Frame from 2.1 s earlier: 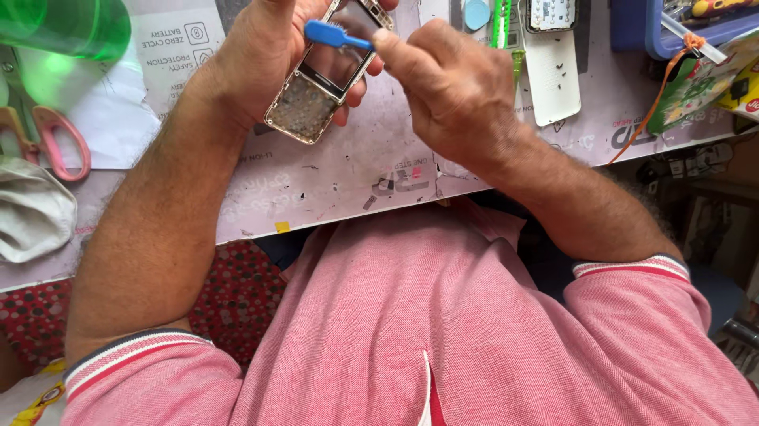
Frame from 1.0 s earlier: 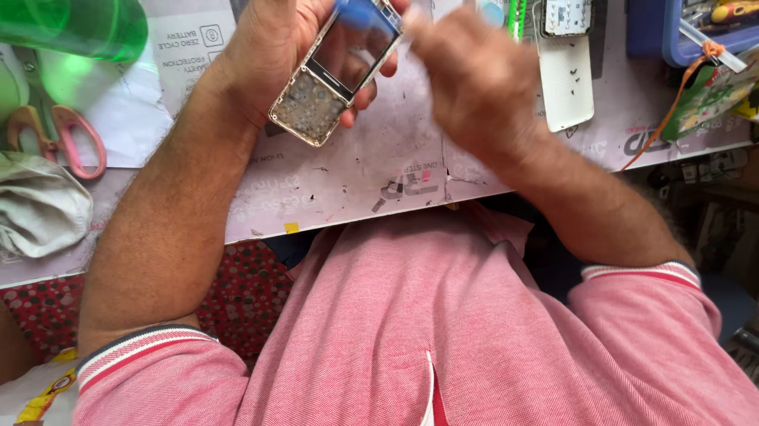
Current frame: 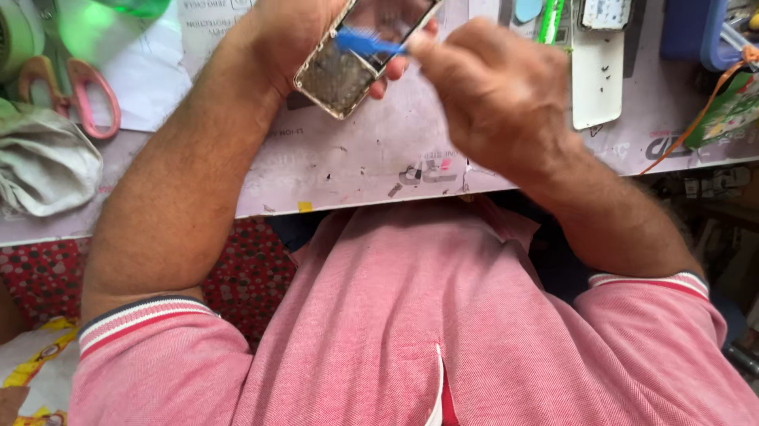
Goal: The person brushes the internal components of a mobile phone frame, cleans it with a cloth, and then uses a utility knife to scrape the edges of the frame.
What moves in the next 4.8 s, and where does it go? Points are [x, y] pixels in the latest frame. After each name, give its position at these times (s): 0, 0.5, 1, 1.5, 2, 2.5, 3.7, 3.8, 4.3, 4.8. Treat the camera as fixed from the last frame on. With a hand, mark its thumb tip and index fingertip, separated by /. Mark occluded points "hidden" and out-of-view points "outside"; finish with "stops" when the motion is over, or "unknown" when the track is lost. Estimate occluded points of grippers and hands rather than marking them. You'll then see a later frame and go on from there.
mobile phone front frame: [368, 45] [358, 42] [352, 35] [351, 30] [354, 27] [347, 27] outside outside [383, 52] [381, 67]
blue toothbrush: [413, 51] [397, 51] [395, 49] [388, 44] [394, 40] [413, 26] [426, 71] [422, 101] [511, 52] [489, 60]
left hand: outside/[418, 12] [382, 2]/[402, 7] outside/[395, 17] [390, 5]/[391, 8] [386, 35]/[397, 9] outside/[399, 5] outside outside [381, 90]/[413, 8] [371, 93]/[414, 18]
right hand: [427, 55]/[410, 39] [396, 59]/[368, 53] [403, 60]/[377, 52] [402, 57]/[368, 50] [408, 48]/[374, 39] [412, 48]/[406, 27] [378, 71]/[416, 52] [381, 100]/[410, 61] [515, 56]/[514, 35] [495, 63]/[484, 54]

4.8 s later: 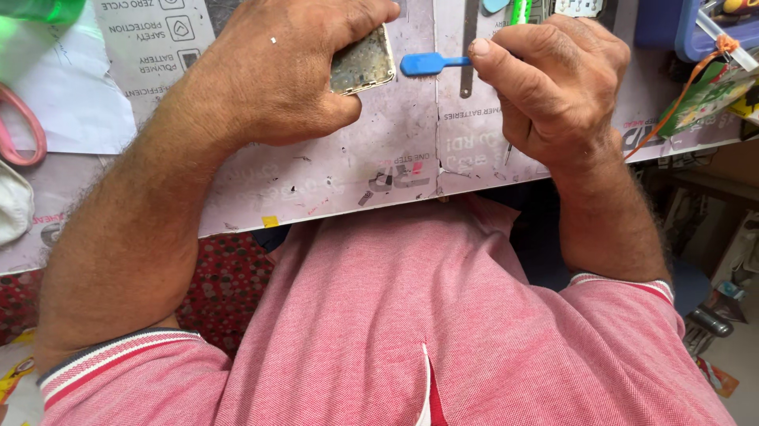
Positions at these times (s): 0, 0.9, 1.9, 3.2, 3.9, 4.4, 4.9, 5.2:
mobile phone front frame: [356, 64] [348, 65] [352, 73] [350, 80] [355, 85] [356, 86] [358, 93] [364, 99]
blue toothbrush: [474, 59] [439, 70] [458, 65] [449, 80] [455, 73] [474, 68] [465, 73] [452, 107]
left hand: [347, 93]/[390, 9] [346, 94]/[387, 24] [344, 102]/[387, 40] [337, 105]/[392, 53] [357, 106]/[407, 59] [362, 106]/[415, 61] [363, 105]/[414, 62] [375, 115]/[413, 71]
right hand: [481, 60]/[469, 54] [465, 57]/[447, 64] [461, 62]/[441, 73] [477, 53]/[454, 61] [477, 56]/[459, 61] [472, 79]/[460, 87] [473, 77]/[456, 83] [463, 97]/[451, 99]

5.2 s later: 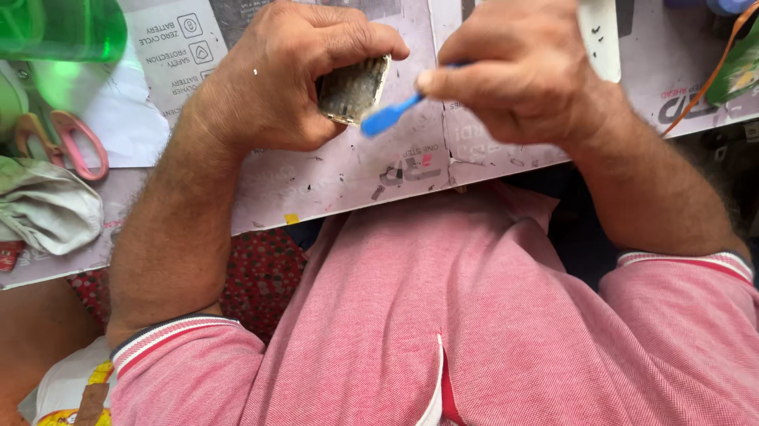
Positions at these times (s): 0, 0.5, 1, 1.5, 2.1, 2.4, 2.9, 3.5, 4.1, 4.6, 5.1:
mobile phone front frame: [350, 90] [352, 90] [352, 85] [350, 85] [350, 83] [348, 82] [331, 3] [351, 50] [356, 49] [354, 61] [351, 57]
blue toothbrush: [432, 88] [429, 88] [434, 80] [432, 71] [451, 71] [445, 68] [433, 48] [474, 19] stops
green utility knife: hidden hidden hidden hidden [522, 5] [522, 5] [522, 5] [522, 5] [527, 19] [532, 33] [445, 92]
left hand: [366, 105]/[392, 55] [363, 101]/[395, 54] [366, 96]/[391, 51] [367, 97]/[395, 52] [359, 86]/[384, 40] [354, 86]/[380, 41] [322, 22]/outside [349, 48]/outside [355, 52]/outside [344, 63]/[387, 4] [339, 61]/[383, 6]
right hand: [452, 76]/[436, 79] [439, 78]/[422, 90] [449, 62]/[424, 69] [439, 79]/[425, 87] [473, 64]/[448, 65] [463, 74]/[436, 76] [433, 73]/[437, 50] outside outside [537, 19]/[533, 25] [441, 87]/[440, 50]

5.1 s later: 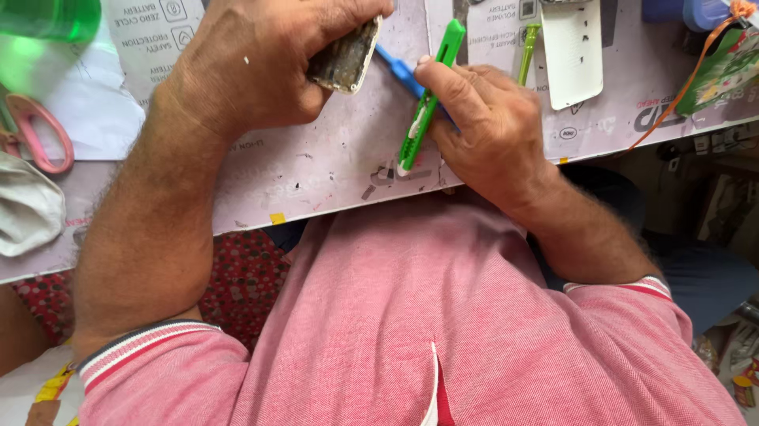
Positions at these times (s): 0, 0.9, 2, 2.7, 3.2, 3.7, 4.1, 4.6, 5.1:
mobile phone front frame: [344, 57] [347, 67] [353, 60] [355, 56] [355, 55] [353, 52] [352, 53] [351, 49] [338, 11]
green utility knife: [431, 97] [454, 145] [450, 144] [452, 146] [450, 146] [455, 142] [453, 139] [459, 147] [444, 94]
left hand: [330, 60]/[380, 10] [335, 68]/[375, 27] [335, 57]/[376, 10] [337, 54]/[374, 11] [332, 57]/[371, 14] [331, 54]/[373, 0] [331, 52]/outside [336, 52]/[365, 1] [330, 28]/[323, 0]
right hand: [426, 92]/[429, 56] [408, 128]/[427, 102] [417, 112]/[434, 99] [414, 116]/[429, 101] [414, 111]/[430, 96] [415, 113]/[431, 95] [415, 106]/[431, 87] [411, 127]/[421, 110] [431, 67]/[412, 70]

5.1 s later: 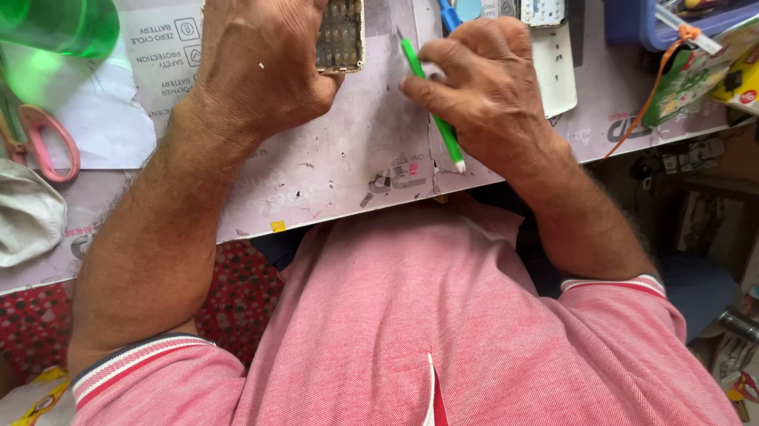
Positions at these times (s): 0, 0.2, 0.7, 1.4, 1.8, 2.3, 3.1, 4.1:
mobile phone front frame: [336, 33] [346, 37] outside [313, 29] [317, 34] [306, 24] [315, 30] [331, 11]
green utility knife: [433, 104] [426, 48] stops
left hand: [329, 48]/[323, 24] [345, 54]/outside [332, 27]/outside outside outside outside outside outside
right hand: [420, 82]/[403, 84] [412, 93]/[426, 30] [439, 24]/outside [368, 82]/[375, 49] [371, 88]/[379, 46] [392, 81]/[401, 61] [354, 143]/[362, 120] [22, 212]/outside

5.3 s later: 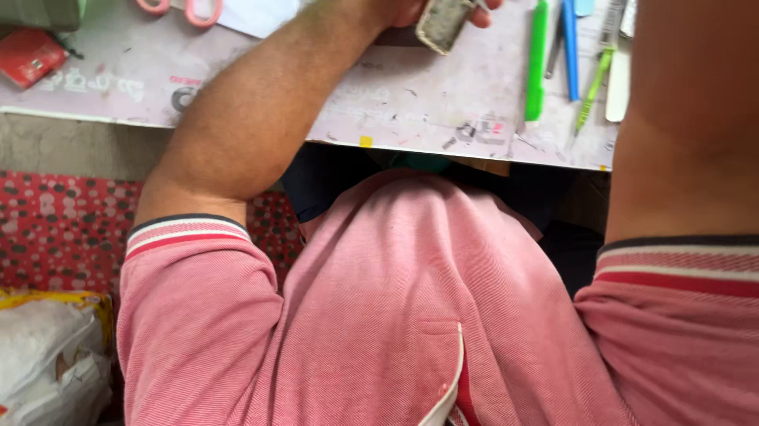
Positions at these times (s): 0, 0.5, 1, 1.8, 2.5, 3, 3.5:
blue toothbrush: [569, 38] [569, 38] [572, 26] [576, 9] outside stops
green utility knife: [536, 62] [536, 62] [536, 62] [588, 24] outside stops
off-white cloth: hidden [700, 158] [453, 44] [442, 20] [443, 38] [486, 70] [459, 78]
right hand: [262, 85]/[251, 48] [607, 132]/[636, 99] [567, 94]/[595, 70] [552, 39]/[576, 26] [463, 88]/[484, 80] outside outside

